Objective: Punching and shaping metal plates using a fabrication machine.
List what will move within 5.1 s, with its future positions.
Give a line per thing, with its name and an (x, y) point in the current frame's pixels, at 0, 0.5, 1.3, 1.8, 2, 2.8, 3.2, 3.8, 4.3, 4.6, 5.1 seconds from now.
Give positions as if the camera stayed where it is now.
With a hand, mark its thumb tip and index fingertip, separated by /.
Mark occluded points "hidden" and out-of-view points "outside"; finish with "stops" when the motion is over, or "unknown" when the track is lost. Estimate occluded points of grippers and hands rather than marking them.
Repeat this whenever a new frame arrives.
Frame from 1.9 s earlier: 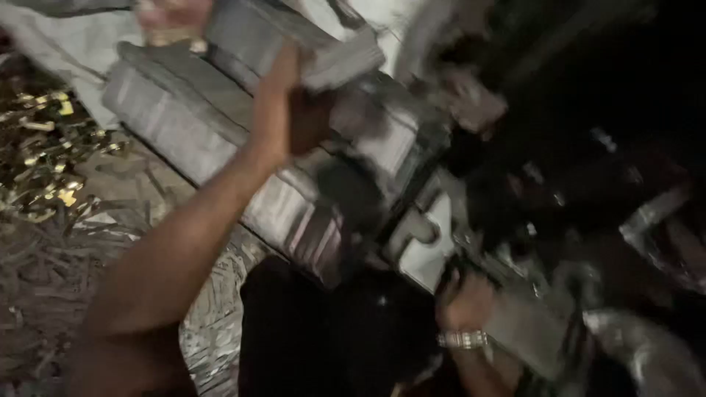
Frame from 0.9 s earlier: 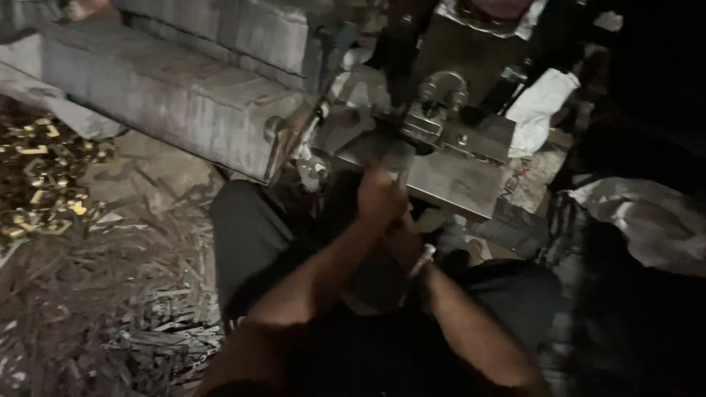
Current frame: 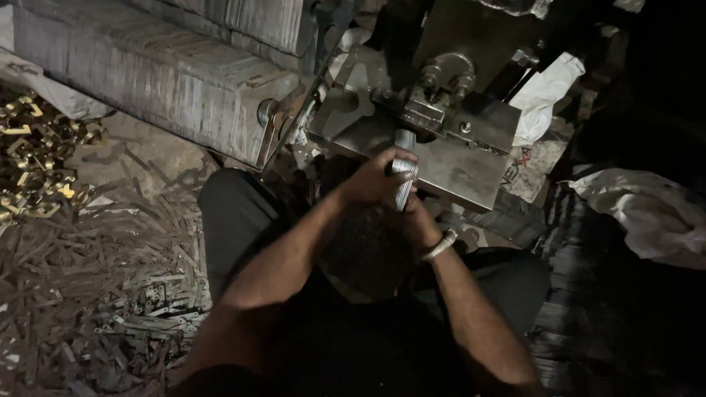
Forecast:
stack of notched metal plates: (405, 168) (404, 169) (400, 171) (391, 184) (395, 188) (395, 216) (399, 247) (400, 266) (408, 268) (411, 268) (364, 184)
left hand: (411, 180)/(415, 161) (412, 180)/(414, 164) (400, 174)/(415, 154) (384, 150)/(378, 136) (390, 151)/(385, 134) (405, 155)/(400, 139) (425, 192)/(433, 175) (439, 229)/(450, 193) (441, 264)/(468, 215) (406, 290)/(407, 273) (364, 212)/(362, 193)
right hand: (384, 210)/(383, 196) (395, 204)/(390, 186) (385, 221)/(383, 199) (431, 203)/(436, 186) (430, 203)/(414, 174) (428, 211)/(403, 187) (440, 261)/(429, 225) (441, 297)/(441, 260) (458, 296)/(456, 265) (447, 297)/(441, 260) (387, 214)/(403, 177)

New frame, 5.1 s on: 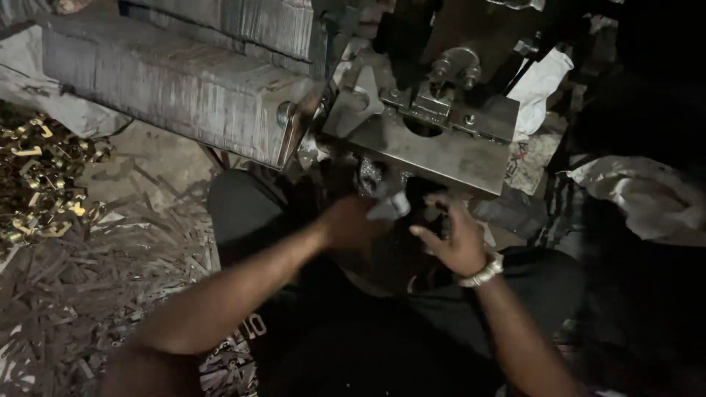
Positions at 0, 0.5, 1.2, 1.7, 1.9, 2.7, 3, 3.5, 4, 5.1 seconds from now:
stack of notched metal plates: (388, 207) (377, 79) (370, 87) (372, 113) stops
stack of notched metal plates: hidden hidden hidden hidden hidden hidden hidden hidden (287, 137) (351, 151)
left hand: (386, 232)/(382, 212) (375, 113)/(362, 101) (374, 119)/(366, 96) (356, 161)/(350, 138) (296, 161)/(286, 140) (274, 128)/(261, 116) (270, 123)/(265, 119) (281, 141)/(261, 108) (289, 131)/(277, 111) (345, 176)/(330, 148)
right hand: (412, 236)/(428, 198) (415, 243)/(425, 211) (412, 251)/(417, 227) (410, 279)/(414, 255) (404, 284)/(406, 260) (409, 289)/(411, 265) (404, 286)/(407, 263) (404, 286)/(408, 264) (410, 291)/(409, 271) (394, 249)/(388, 213)

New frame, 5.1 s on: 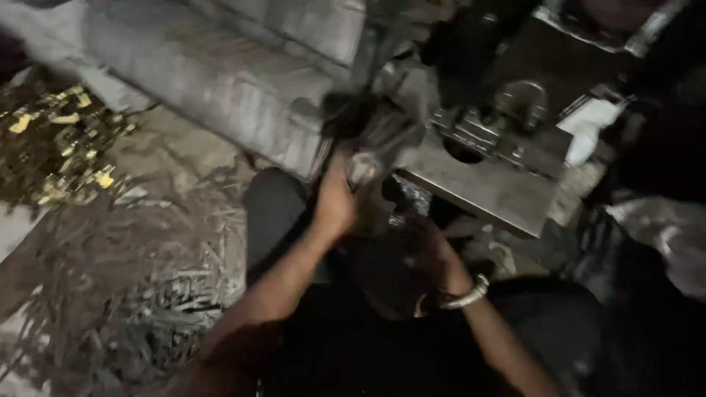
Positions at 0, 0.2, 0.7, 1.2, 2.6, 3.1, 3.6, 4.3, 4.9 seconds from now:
stack of notched metal plates: (381, 146) (429, 163) (438, 173) (450, 184) (454, 193) (456, 199) (457, 199) (465, 203) (466, 205)
left hand: (372, 170)/(360, 141) (424, 180)/(419, 172) (450, 187)/(438, 163) (459, 200)/(464, 178) (453, 192)/(471, 177) (459, 196)/(473, 173) (453, 208)/(462, 180) (453, 207)/(462, 183) (453, 209)/(465, 185)
right hand: (411, 248)/(408, 211) (419, 226)/(418, 195) (442, 208)/(424, 194) (423, 235)/(426, 212) (434, 236)/(432, 215) (440, 234)/(435, 217) (442, 238)/(436, 222) stops

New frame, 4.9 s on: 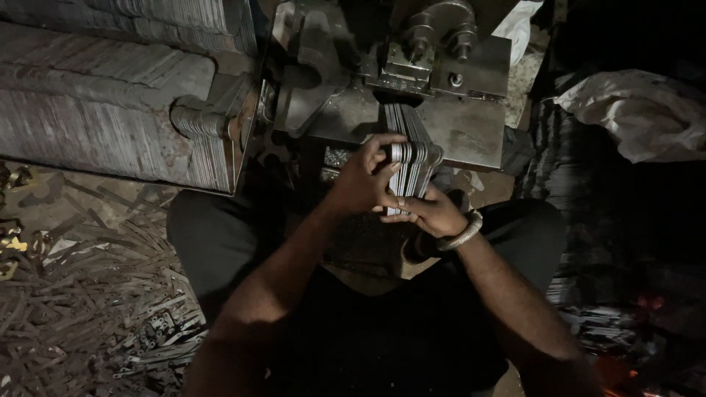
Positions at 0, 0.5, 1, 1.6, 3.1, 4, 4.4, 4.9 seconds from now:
stack of notched metal plates: (411, 159) (413, 160) (419, 164) (424, 168) (403, 158) stops
small bunch of notched metal plates: hidden hidden (389, 158) (396, 151) (311, 66) (304, 79) stops
left hand: (398, 168)/(404, 139) (400, 169)/(402, 141) (401, 164)/(401, 138) (409, 190)/(413, 157) (302, 99)/(303, 90) (175, 104)/(139, 78) (210, 122)/(184, 103) (216, 123)/(178, 98)
right hand: (402, 199)/(388, 183) (403, 199)/(389, 184) (408, 188)/(393, 176) (404, 197)/(398, 185) (385, 189)/(386, 191) (391, 194)/(392, 187) stops

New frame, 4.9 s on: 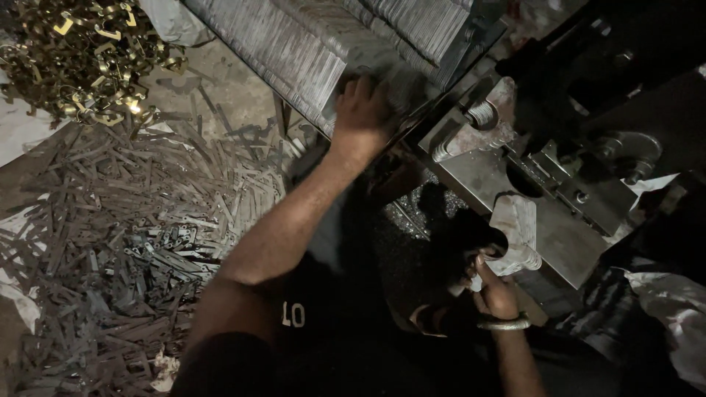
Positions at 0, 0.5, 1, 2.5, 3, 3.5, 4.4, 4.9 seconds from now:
stack of notched metal plates: (514, 236) (515, 237) (514, 236) hidden hidden hidden (521, 266) (529, 267)
left hand: (396, 117)/(388, 83) (403, 119)/(390, 86) (391, 116)/(385, 84) (392, 117)/(386, 87) (397, 124)/(384, 87) (403, 128)/(389, 90) (411, 132)/(397, 88) (418, 132)/(408, 84)

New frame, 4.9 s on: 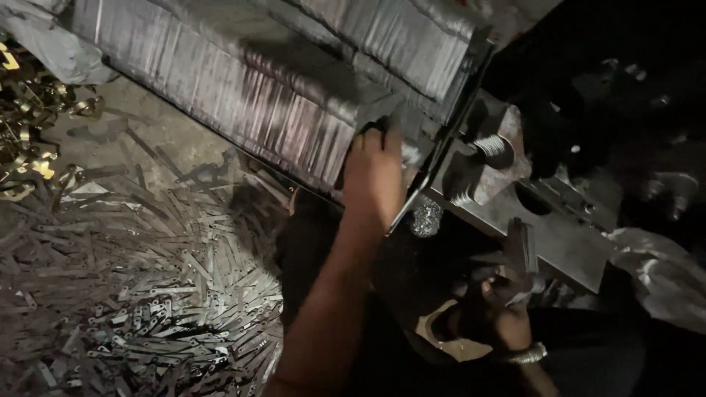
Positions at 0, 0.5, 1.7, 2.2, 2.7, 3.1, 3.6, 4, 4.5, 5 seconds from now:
stack of notched metal plates: (521, 265) (522, 261) (549, 251) (567, 261) stops
stack of notched metal plates: (399, 149) (404, 116) (533, 243) (529, 254) stops
left hand: (411, 169)/(393, 121) (403, 137)/(386, 107) (556, 255)/(533, 212) (541, 259)/(551, 235) (540, 261)/(547, 235) (538, 262)/(546, 236) (540, 266)/(547, 237) (540, 264)/(547, 238) stops
right hand: (488, 294)/(486, 285) (492, 280)/(492, 274) (514, 278)/(514, 258) (537, 279)/(525, 262) (541, 278)/(525, 259) (535, 278)/(524, 259) (538, 280)/(527, 259) (540, 277)/(527, 259) (535, 276)/(529, 257) (533, 275)/(530, 256)

